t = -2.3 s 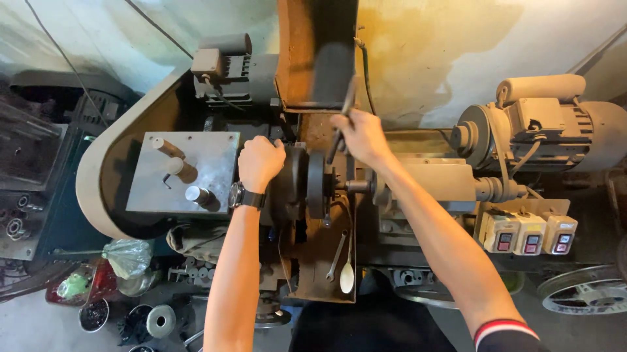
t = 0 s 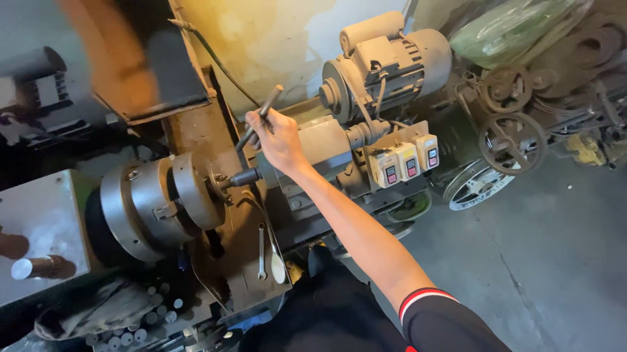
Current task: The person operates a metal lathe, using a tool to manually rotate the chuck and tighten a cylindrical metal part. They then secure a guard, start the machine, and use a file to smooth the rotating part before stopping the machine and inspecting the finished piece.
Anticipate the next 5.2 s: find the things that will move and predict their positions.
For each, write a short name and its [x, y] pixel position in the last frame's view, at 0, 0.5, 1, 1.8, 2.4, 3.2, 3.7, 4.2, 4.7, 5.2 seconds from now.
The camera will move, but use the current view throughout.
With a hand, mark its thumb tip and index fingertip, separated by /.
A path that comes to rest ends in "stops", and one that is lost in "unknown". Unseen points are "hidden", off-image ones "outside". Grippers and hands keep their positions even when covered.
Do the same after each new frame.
metal rod: [259, 117] [262, 122] [257, 127] [254, 130] [312, 174] [276, 269] [298, 160] [271, 124] [269, 126] [275, 124]
round lathe chuck: [162, 206] [162, 206] [186, 198] [181, 201] [164, 206] [164, 206] [164, 206] [184, 197] [167, 206] [166, 207]
right hand: [250, 115]/[250, 123] [252, 123]/[249, 130] [248, 127]/[247, 133] [244, 129]/[245, 136] [321, 163]/[310, 161] [270, 273]/[262, 275] [296, 162]/[293, 154] [260, 123]/[259, 126] [256, 125]/[258, 128] [264, 121]/[263, 128]

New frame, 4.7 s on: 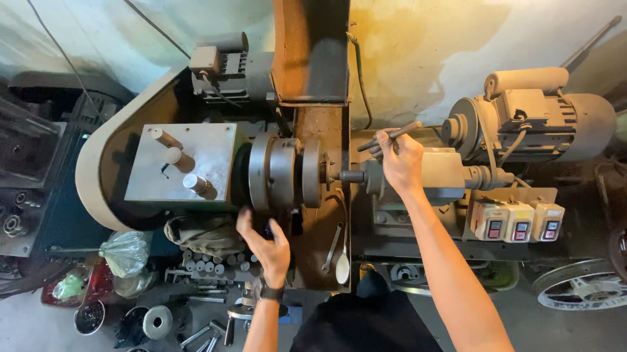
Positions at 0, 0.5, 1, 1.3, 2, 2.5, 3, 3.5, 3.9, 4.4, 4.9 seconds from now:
metal rod: [390, 137] [396, 137] [340, 119] [325, 121] [383, 131] [388, 128] [393, 116] [325, 121] [370, 107] [380, 124] [385, 123]
left hand: [271, 219]/[247, 207] [269, 184]/[248, 171] [274, 134]/[261, 142] [278, 132]/[260, 142] [267, 189]/[246, 173] [270, 138]/[253, 121] [268, 161]/[243, 143] [275, 135]/[259, 146] [271, 143]/[254, 143] [269, 209]/[241, 198] [268, 198]/[247, 188]
right hand: [380, 132]/[379, 136] [388, 132]/[383, 137] [335, 111]/[339, 124] [316, 122]/[324, 135] [376, 131]/[378, 131] [380, 126]/[379, 128] [388, 111]/[382, 118] [316, 123]/[322, 137] [364, 105]/[358, 110] [376, 124]/[373, 124] [377, 122]/[376, 124]

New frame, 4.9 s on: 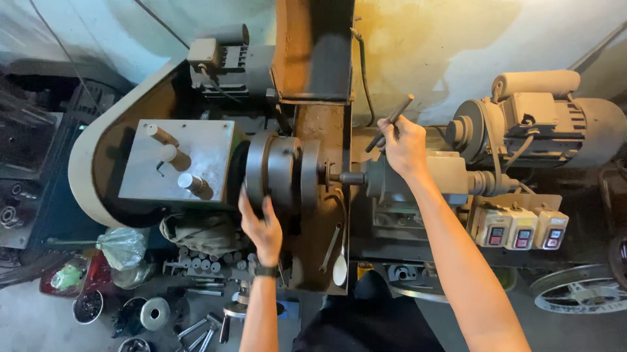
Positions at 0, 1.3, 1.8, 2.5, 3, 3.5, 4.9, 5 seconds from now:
curved hinged chuck guard: [313, 51] [313, 51] [313, 51] outside [291, 174] [303, 191] stops
small handwheel with crank: [243, 311] [243, 311] [243, 311] [243, 311] [243, 311] [243, 311] [255, 307] [254, 306]
left hand: [266, 197]/[245, 186] [268, 234]/[244, 222] outside outside [282, 261]/[237, 237] [226, 283]/[194, 277] [275, 321]/[273, 316] [279, 327]/[277, 325]

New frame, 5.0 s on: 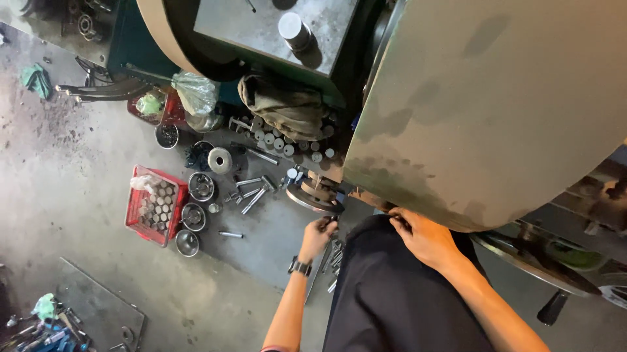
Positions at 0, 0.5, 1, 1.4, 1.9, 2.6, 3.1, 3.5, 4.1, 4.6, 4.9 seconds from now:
left hand: [332, 224]/[331, 221] [307, 200]/[283, 200] [293, 185]/[285, 185] [292, 182]/[291, 195] [311, 197]/[302, 197] outside outside [470, 288]/[468, 279] [304, 196]/[292, 193] [300, 189]/[290, 187] [300, 188]/[294, 189]
right hand: [392, 222]/[393, 214] [382, 221]/[382, 211] [377, 219]/[378, 211] [380, 223]/[380, 215] [473, 240]/[472, 232] outside outside outside [508, 276]/[507, 267] [438, 270]/[439, 260] [414, 255]/[415, 241]

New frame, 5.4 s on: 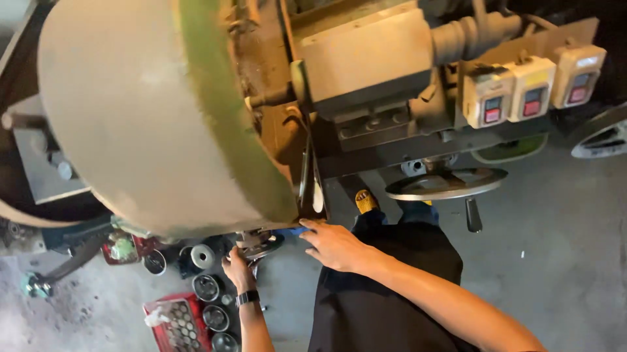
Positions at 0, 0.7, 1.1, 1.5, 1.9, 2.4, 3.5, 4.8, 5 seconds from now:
grinding spindle carriage with motor: [364, 59] [364, 59] [364, 59] [364, 59] [364, 59] [368, 55] [368, 54] [345, 55] [336, 62]
left hand: [235, 246]/[234, 248] [243, 245]/[238, 250] [241, 244]/[239, 248] [239, 245]/[242, 247] [328, 250]/[310, 236] [421, 107]/[415, 55] [432, 123]/[422, 58] [420, 122]/[413, 64] [414, 123]/[404, 68]
right hand: [308, 253]/[303, 235] [311, 258]/[305, 243] [312, 258]/[305, 243] [318, 254]/[312, 240] [457, 208]/[506, 175] [481, 188]/[490, 190] [476, 183]/[483, 192] [475, 191]/[480, 197] [421, 208]/[423, 215]

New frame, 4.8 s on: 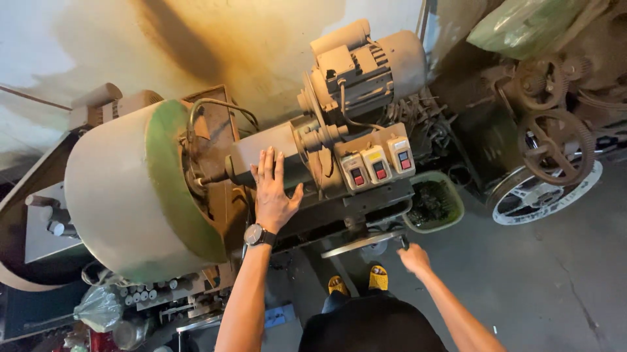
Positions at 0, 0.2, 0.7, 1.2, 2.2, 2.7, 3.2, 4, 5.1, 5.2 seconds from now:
grinding spindle carriage with motor: [266, 154] [262, 158] [261, 158] [264, 158] [271, 158] [260, 162] [282, 155] stops
left hand: [300, 186]/[280, 153] [296, 187]/[276, 155] [294, 189]/[273, 158] [295, 185]/[277, 158] [303, 188]/[282, 158] [294, 199]/[273, 175] [250, 337]/[248, 331] [192, 319]/[185, 331] [295, 252]/[279, 226] [309, 220]/[293, 192]
right hand: [396, 250]/[402, 256] [350, 267]/[354, 274] [369, 263]/[373, 270] [384, 258]/[391, 262] [401, 252]/[407, 258] [327, 276]/[332, 284] [407, 252]/[413, 256] [240, 338]/[238, 324] [419, 237]/[424, 231] [419, 248]/[428, 247]

